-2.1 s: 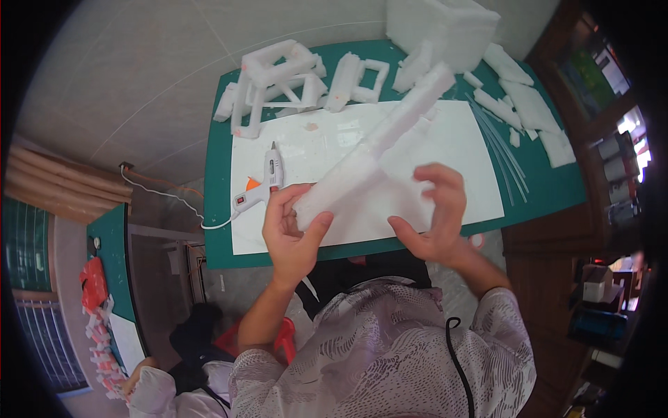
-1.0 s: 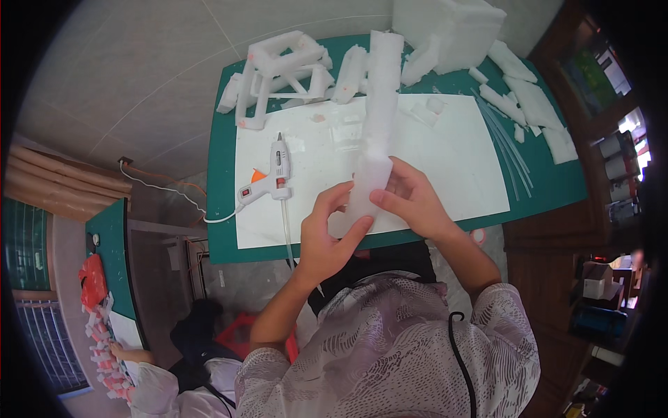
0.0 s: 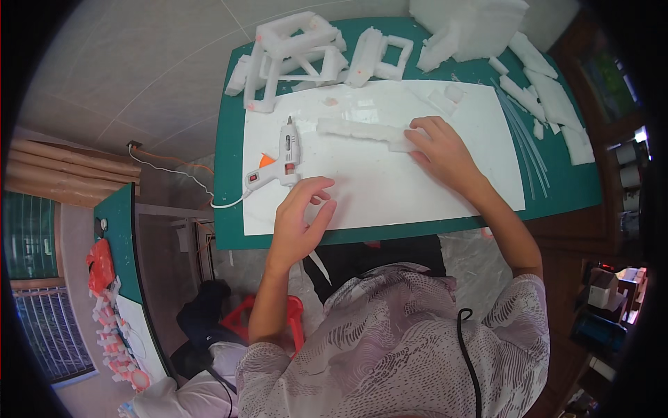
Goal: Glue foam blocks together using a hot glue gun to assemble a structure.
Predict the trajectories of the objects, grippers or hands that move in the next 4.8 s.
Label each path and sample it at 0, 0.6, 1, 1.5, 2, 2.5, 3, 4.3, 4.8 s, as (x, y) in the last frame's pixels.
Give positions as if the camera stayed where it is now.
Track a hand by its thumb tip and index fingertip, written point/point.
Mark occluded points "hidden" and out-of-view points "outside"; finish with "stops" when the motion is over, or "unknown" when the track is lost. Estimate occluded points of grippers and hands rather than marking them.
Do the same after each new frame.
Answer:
long white foam strip: (381, 134) (381, 143) (375, 113) (370, 109) (376, 110) stops
white hot glue gun: (288, 155) (288, 155) (288, 155) (288, 155) (289, 153) (287, 154) (342, 140) (355, 146) (355, 146)
left hand: (329, 203)/(331, 183) (273, 202)/(271, 185) (262, 184)/(261, 168) (271, 183)/(271, 154) (268, 182)/(269, 152) (258, 181)/(268, 156) (310, 157)/(321, 135) (321, 162)/(339, 137) (324, 164)/(339, 137)
right hand: (416, 153)/(410, 138) (421, 158)/(410, 143) (409, 132)/(399, 115) (401, 127)/(394, 108) (427, 110)/(403, 112) (422, 131)/(404, 117) stops

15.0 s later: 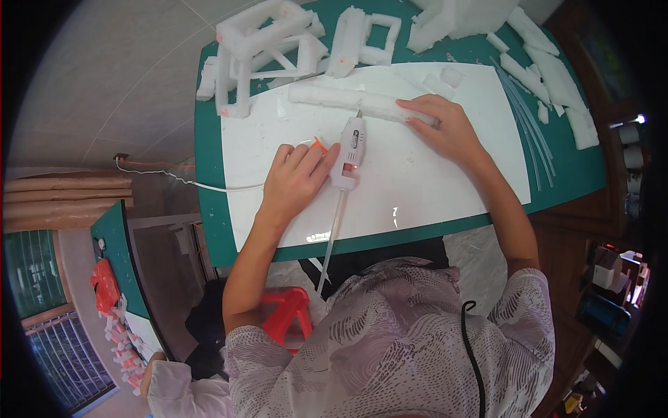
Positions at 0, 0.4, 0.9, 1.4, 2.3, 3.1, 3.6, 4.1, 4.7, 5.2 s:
long white foam strip: (365, 103) (366, 101) (364, 104) (364, 105) (363, 124) (371, 160) (370, 166) stops
white hot glue gun: (350, 153) (348, 150) (342, 155) (338, 144) (262, 111) (320, 125) (319, 127) (321, 125) (327, 126) (330, 126)
left hand: (322, 168)/(335, 147) (319, 168)/(333, 145) (309, 173)/(326, 147) (310, 165)/(322, 140) (255, 141)/(255, 123) (303, 136)/(304, 135) (303, 139)/(305, 138) (306, 133)/(294, 140) (315, 129)/(284, 138) (318, 129)/(284, 139)
right hand: (413, 122)/(402, 104) (413, 120)/(401, 103) (413, 121)/(401, 106) (414, 124)/(402, 107) (420, 130)/(405, 114) (420, 149)/(403, 127) stops

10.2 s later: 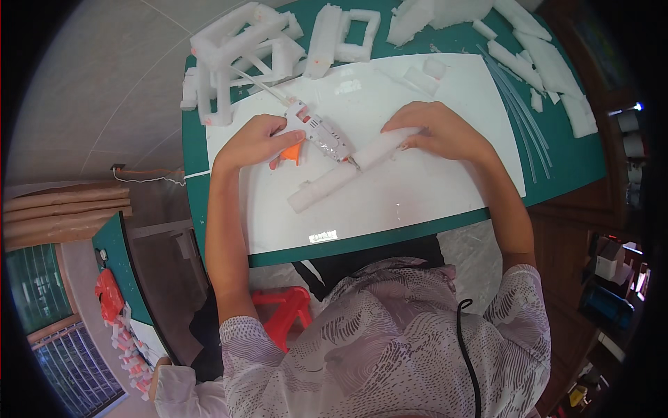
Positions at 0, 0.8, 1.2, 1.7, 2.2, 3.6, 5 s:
long white foam strip: (354, 166) (354, 166) (354, 165) (358, 166) (359, 165) (360, 165) (366, 141)
white hot glue gun: (315, 130) (316, 129) (315, 131) (321, 130) (321, 129) (322, 130) (294, 117)
left hand: (304, 135)/(276, 149) (304, 136)/(277, 150) (305, 135)/(277, 150) (307, 134)/(282, 149) (310, 134)/(282, 152) (310, 136)/(285, 152) (278, 130)/(288, 127)
right hand: (409, 144)/(391, 130) (410, 144)/(390, 130) (408, 144)/(389, 129) (413, 144)/(393, 129) (410, 145)/(392, 129) (412, 143)/(393, 129) (420, 142)/(389, 104)

